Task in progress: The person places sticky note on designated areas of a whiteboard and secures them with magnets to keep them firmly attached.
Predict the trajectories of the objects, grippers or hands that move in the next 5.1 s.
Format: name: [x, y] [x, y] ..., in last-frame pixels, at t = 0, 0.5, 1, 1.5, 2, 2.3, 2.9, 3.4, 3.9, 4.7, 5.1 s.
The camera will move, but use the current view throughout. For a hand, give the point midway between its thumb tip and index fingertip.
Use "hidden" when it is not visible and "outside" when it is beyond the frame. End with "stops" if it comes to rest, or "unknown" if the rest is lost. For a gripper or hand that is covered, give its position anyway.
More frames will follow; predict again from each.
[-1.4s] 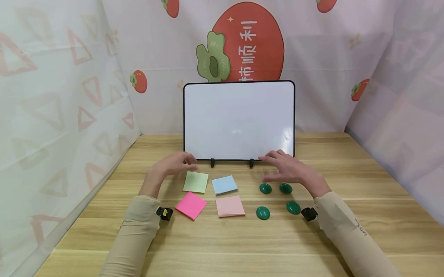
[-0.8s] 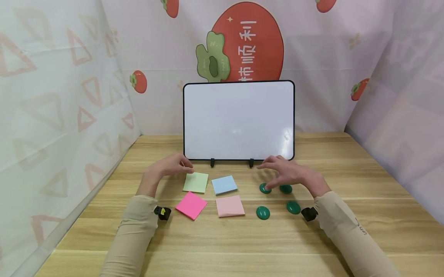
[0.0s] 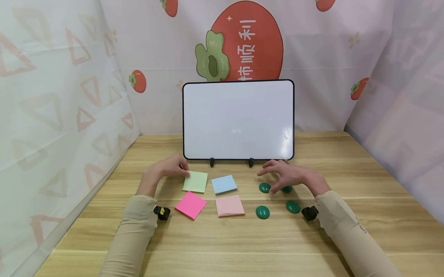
light green sticky note: [195, 182] [195, 182] [195, 182] [195, 182] [195, 181] [195, 181] [195, 181] [200, 173] [203, 164] [201, 139] [202, 138]
round green magnet: [264, 188] [264, 188] [264, 188] [266, 188] [266, 190] [266, 189] [265, 184] [262, 181] [260, 177] stops
left hand: [188, 177] [187, 177] [187, 177] [187, 178] [186, 177] [186, 177] [186, 176] [190, 169] [194, 158] [192, 135] [194, 131]
right hand: [265, 186] [265, 188] [266, 190] [267, 191] [267, 193] [268, 192] [265, 186] [263, 183] [260, 180] stops

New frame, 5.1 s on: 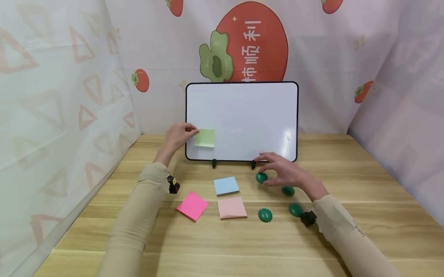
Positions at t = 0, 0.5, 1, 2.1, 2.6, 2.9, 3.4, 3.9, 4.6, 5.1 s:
round green magnet: [262, 178] [254, 165] [241, 152] [221, 139] [209, 134] [204, 131] stops
right hand: [262, 181] [255, 168] [241, 154] [220, 141] [209, 135] [203, 131] [205, 130] [205, 130] [211, 132] [213, 135]

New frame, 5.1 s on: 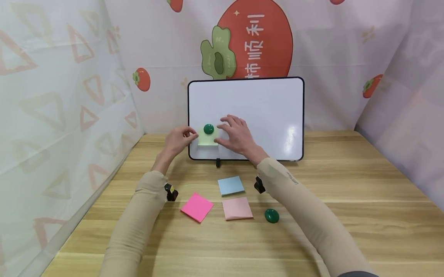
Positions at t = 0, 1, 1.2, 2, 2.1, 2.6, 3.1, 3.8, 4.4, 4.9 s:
left hand: [196, 135] [196, 163] [195, 170] [195, 187] [194, 189] [195, 195] stops
right hand: [216, 134] [225, 151] [226, 156] [237, 169] [239, 172] [247, 186] [254, 192] [261, 204] [268, 213] [271, 216]

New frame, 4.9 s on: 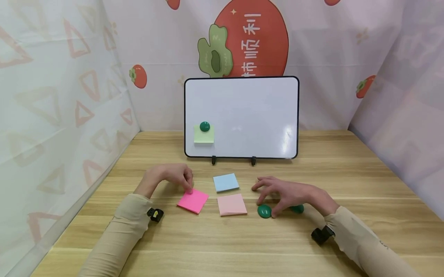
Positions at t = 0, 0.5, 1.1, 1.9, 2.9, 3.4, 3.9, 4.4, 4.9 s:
hot pink sticky note: [193, 201] [193, 200] [198, 195] [204, 186] [210, 174] [215, 165] [223, 149] [224, 139] [226, 133]
round green magnet: [264, 211] [263, 210] [262, 207] [261, 203] stops
left hand: [189, 192] [189, 192] [191, 188] [196, 179] [200, 168] [206, 161] [214, 145] [215, 135] [219, 128]
right hand: [265, 213] [265, 213] [264, 209] [263, 206] [261, 201] stops

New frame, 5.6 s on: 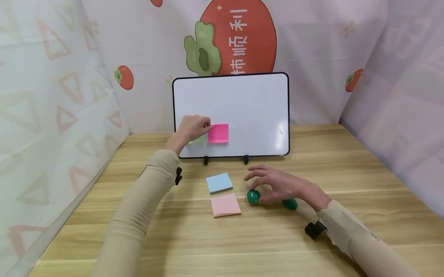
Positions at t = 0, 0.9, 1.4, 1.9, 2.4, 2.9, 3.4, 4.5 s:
round green magnet: [253, 197] [240, 173] [233, 154] [227, 142] [221, 134] [219, 128] stops
right hand: [255, 198] [242, 175] [235, 156] [229, 143] [222, 134] [220, 129] stops

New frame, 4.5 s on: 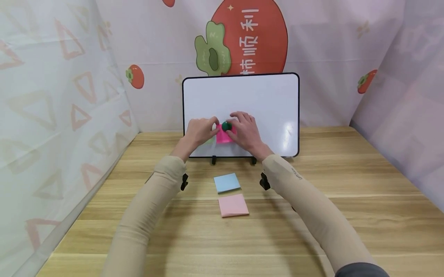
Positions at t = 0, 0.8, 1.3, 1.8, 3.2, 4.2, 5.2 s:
left hand: [218, 126] [219, 138] [218, 148] [217, 161] [219, 178] [219, 184] [212, 187]
right hand: [226, 127] [235, 130] [241, 134] [248, 142] [268, 160] [272, 169] [274, 177]

